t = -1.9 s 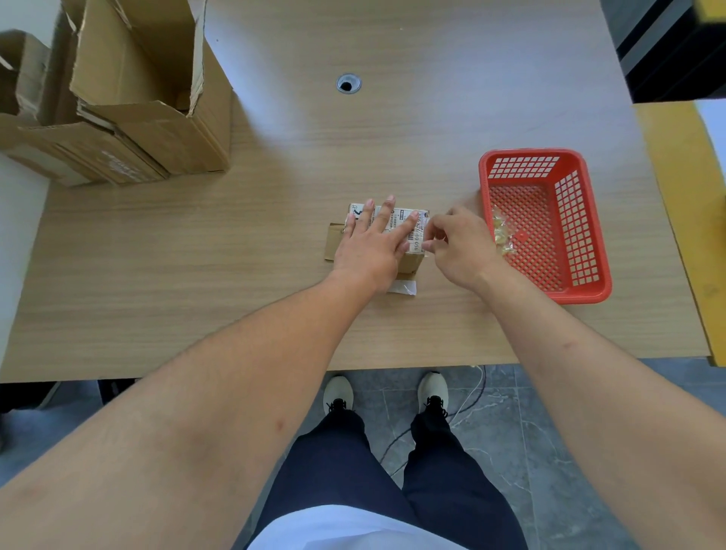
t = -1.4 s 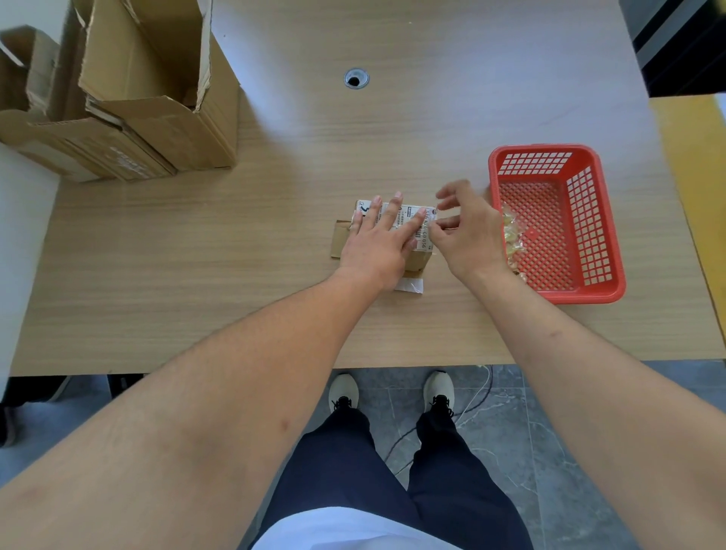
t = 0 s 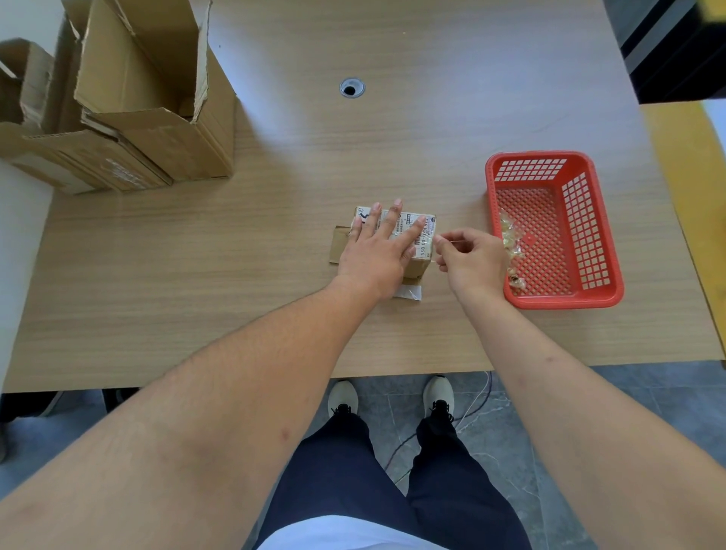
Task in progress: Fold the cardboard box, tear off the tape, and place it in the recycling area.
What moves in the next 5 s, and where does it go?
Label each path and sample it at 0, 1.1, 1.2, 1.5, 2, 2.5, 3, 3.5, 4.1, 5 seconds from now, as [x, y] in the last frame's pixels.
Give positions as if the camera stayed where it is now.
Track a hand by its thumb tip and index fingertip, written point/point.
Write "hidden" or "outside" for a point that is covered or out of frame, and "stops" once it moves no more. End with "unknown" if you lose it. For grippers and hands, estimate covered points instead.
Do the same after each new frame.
small cardboard box with white label: [394, 244] [393, 244] [393, 244] [393, 243] [393, 245] [394, 244] [394, 244] [395, 244] [394, 244] [416, 257]
yellowish scrap of clear tape: hidden hidden hidden hidden hidden hidden [432, 262] [432, 269] [435, 266] [502, 242]
left hand: [411, 242]/[420, 212] [410, 241]/[420, 212] [410, 241]/[420, 212] [410, 240]/[419, 211] [410, 239]/[420, 212] [410, 241]/[420, 212] [410, 241]/[420, 212] [410, 242]/[420, 213] [410, 241]/[420, 212] [435, 251]/[444, 222]
right hand: [436, 236]/[437, 239] [416, 253]/[425, 241] [423, 254]/[426, 248] [434, 258]/[434, 260] [434, 255]/[435, 251] [423, 271]/[434, 249] [430, 266]/[437, 260] [435, 272]/[436, 271] [424, 273]/[440, 262] [507, 238]/[507, 229]

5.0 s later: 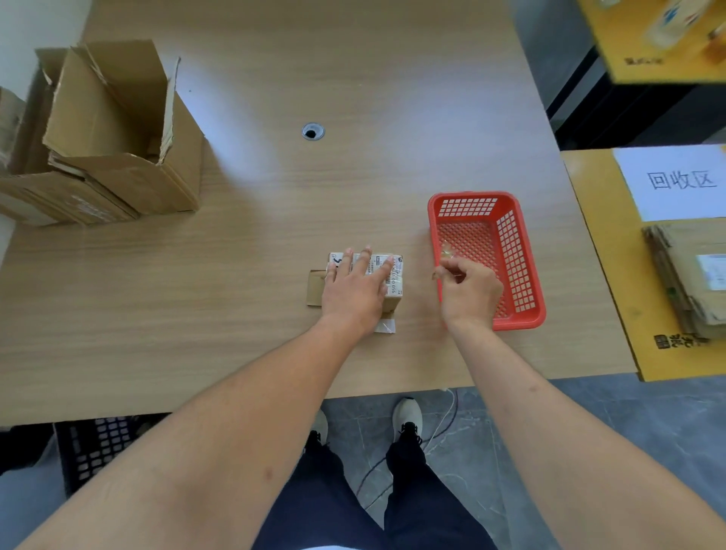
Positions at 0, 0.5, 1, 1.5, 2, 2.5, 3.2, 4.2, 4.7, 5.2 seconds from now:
small cardboard box with white label: [365, 286] [379, 281] [381, 279] [368, 282] [365, 282] [365, 281] [361, 279] [361, 282] [359, 282] [353, 287]
yellowish scrap of clear tape: [438, 272] [454, 263] hidden hidden hidden hidden hidden hidden hidden hidden
left hand: [381, 281]/[389, 254] [393, 275]/[393, 249] [395, 275]/[395, 248] [380, 283]/[379, 249] [379, 282]/[381, 251] [394, 287]/[385, 259] [393, 287]/[387, 258] [394, 287]/[384, 261] [393, 289]/[386, 259] [377, 307]/[359, 251]
right hand: [441, 269]/[441, 261] [456, 266]/[458, 278] [445, 256]/[439, 255] [404, 278]/[398, 266] [411, 284]/[408, 272] [403, 285]/[400, 275] [401, 283]/[394, 283] [397, 288]/[395, 281] [391, 269]/[387, 268] [378, 282]/[379, 275]

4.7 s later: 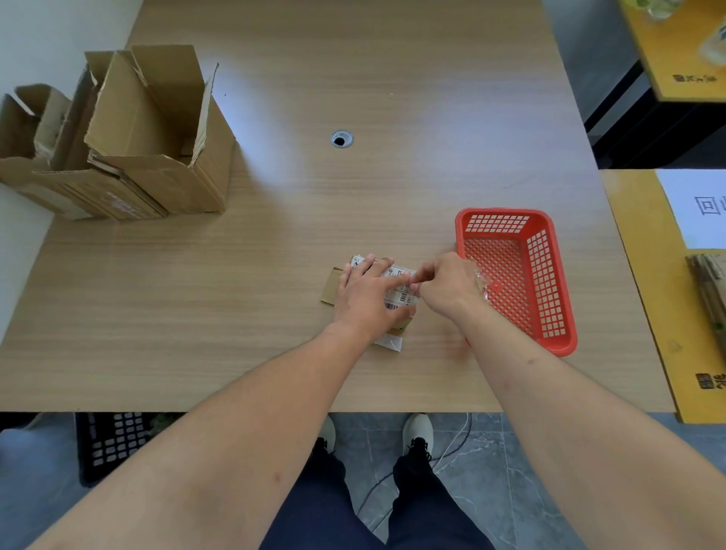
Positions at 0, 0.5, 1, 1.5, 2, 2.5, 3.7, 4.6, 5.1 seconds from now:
small cardboard box with white label: [380, 295] [374, 300] [366, 289] [369, 299] [374, 295] [373, 302] [370, 288] stops
left hand: [415, 305]/[409, 273] [398, 322]/[382, 263] [384, 313]/[350, 278] [364, 327]/[352, 277] [371, 320]/[352, 284] [376, 322]/[353, 277] [362, 304]/[359, 276] stops
right hand: [414, 284]/[411, 283] [400, 296]/[402, 290] [383, 310]/[385, 310] [380, 289]/[383, 293] [369, 307]/[365, 302] [386, 288]/[388, 289] [383, 272]/[383, 274] [373, 283]/[369, 270] [393, 268]/[389, 271]

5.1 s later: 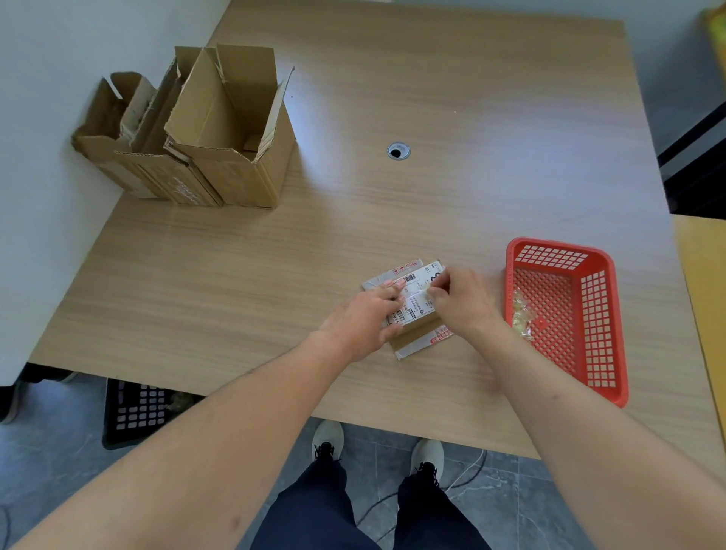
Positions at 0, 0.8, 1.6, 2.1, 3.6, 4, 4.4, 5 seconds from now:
small cardboard box with white label: [411, 304] [411, 305] [416, 304] [418, 304] [428, 301] [429, 303] [429, 306] [440, 305]
clear tape scrap with label bits: hidden hidden hidden hidden [458, 285] [456, 285] [466, 285] [493, 280]
left hand: [400, 322]/[403, 293] [403, 323]/[403, 295] [411, 320]/[403, 298] [426, 314]/[419, 283] [436, 314]/[436, 277] [433, 316]/[436, 280] [433, 317]/[436, 282] [441, 317]/[446, 283]
right hand: [437, 289]/[434, 291] [424, 299]/[425, 292] [460, 303]/[450, 301] [438, 286]/[440, 287] [466, 279]/[469, 280] [470, 280]/[471, 280] [480, 279]/[481, 278] [494, 279]/[502, 273]

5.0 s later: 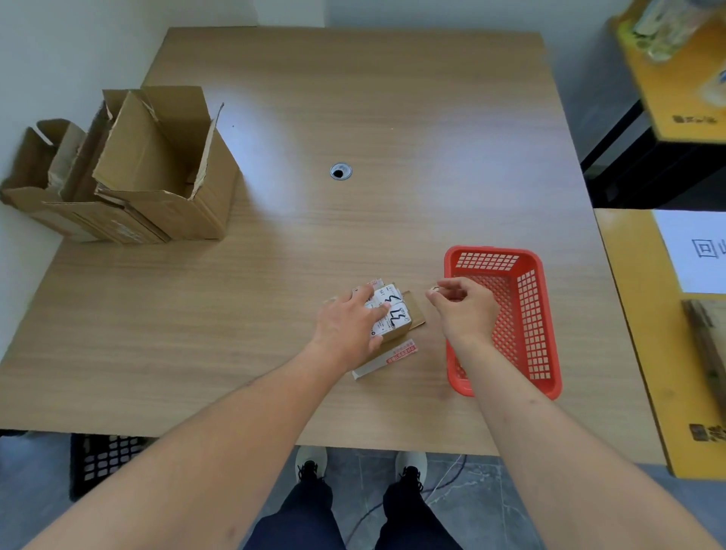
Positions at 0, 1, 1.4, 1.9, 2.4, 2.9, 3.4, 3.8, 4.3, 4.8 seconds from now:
small cardboard box with white label: [383, 321] [375, 321] [365, 323] [368, 327] [366, 321] [341, 314] [344, 320] [340, 320] [340, 321] [349, 323]
clear tape scrap with label bits: [436, 289] [478, 302] stops
left hand: [384, 332]/[387, 299] [360, 342]/[332, 308] [342, 336]/[330, 336] [352, 355]/[356, 316] [343, 338]/[326, 326] [310, 294]/[277, 266] [327, 334]/[313, 306] [329, 338]/[326, 305] [315, 347]/[294, 313] [328, 359]/[306, 320]
right hand: [430, 291]/[437, 284] [417, 314]/[411, 301] [402, 306]/[392, 315] [392, 329]/[379, 299] [382, 303]/[399, 297] [383, 305]/[392, 276] [367, 316]/[379, 297] [345, 331]/[358, 300] [355, 338]/[364, 299] [365, 341]/[382, 308]

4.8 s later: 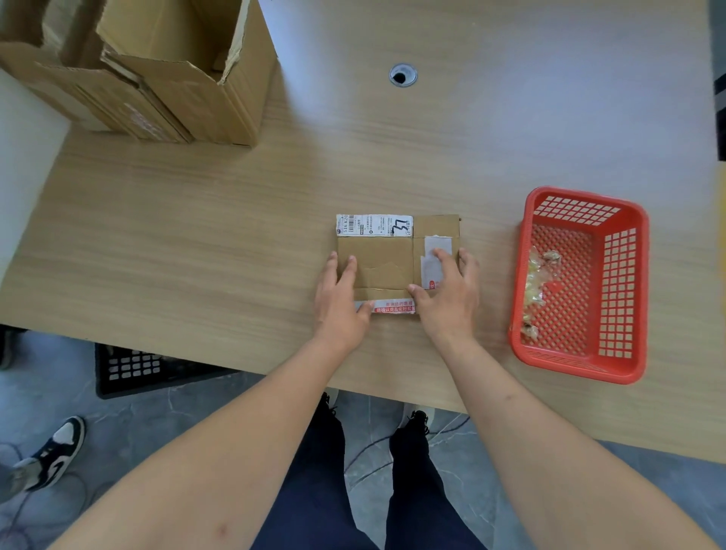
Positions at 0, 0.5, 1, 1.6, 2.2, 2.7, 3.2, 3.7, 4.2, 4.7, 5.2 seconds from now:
small cardboard box with white label: [397, 264] [420, 239] [516, 251] outside outside outside outside outside outside outside outside
left hand: [369, 301]/[347, 254] [385, 281]/[366, 222] [437, 289]/[440, 195] outside outside outside outside outside outside outside outside
right hand: [413, 286]/[438, 252] [450, 270]/[473, 225] [549, 312]/[626, 241] outside outside outside outside outside outside outside outside

